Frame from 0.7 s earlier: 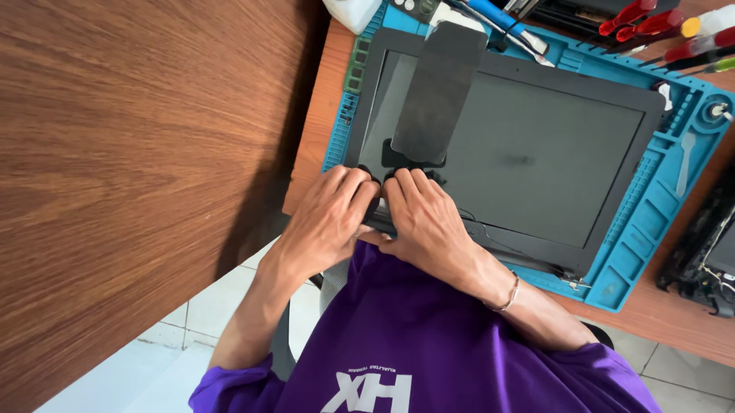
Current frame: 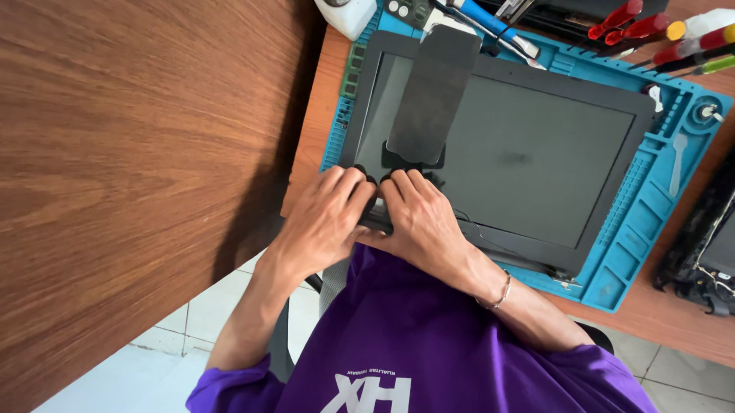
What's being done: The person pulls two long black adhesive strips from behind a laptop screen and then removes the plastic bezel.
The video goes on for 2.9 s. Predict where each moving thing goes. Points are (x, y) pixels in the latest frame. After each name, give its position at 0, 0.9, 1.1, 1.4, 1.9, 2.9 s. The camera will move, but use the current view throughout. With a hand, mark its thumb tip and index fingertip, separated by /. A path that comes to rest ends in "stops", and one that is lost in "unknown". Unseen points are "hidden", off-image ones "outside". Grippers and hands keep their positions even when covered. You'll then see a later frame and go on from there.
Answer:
laptop screen with black plastic bezel: (496, 156) (480, 149) (450, 146) (423, 141) (442, 156) (487, 185)
left hand: (359, 226)/(365, 195) (384, 240)/(383, 191) (410, 246)/(418, 199) (450, 257)/(471, 219) (474, 266)/(485, 229) (428, 178)/(402, 124)
right hand: (365, 232)/(385, 194) (445, 252)/(444, 210) (481, 258)/(487, 206) (514, 267)/(526, 221) (521, 286)/(537, 237) (568, 247)/(634, 206)

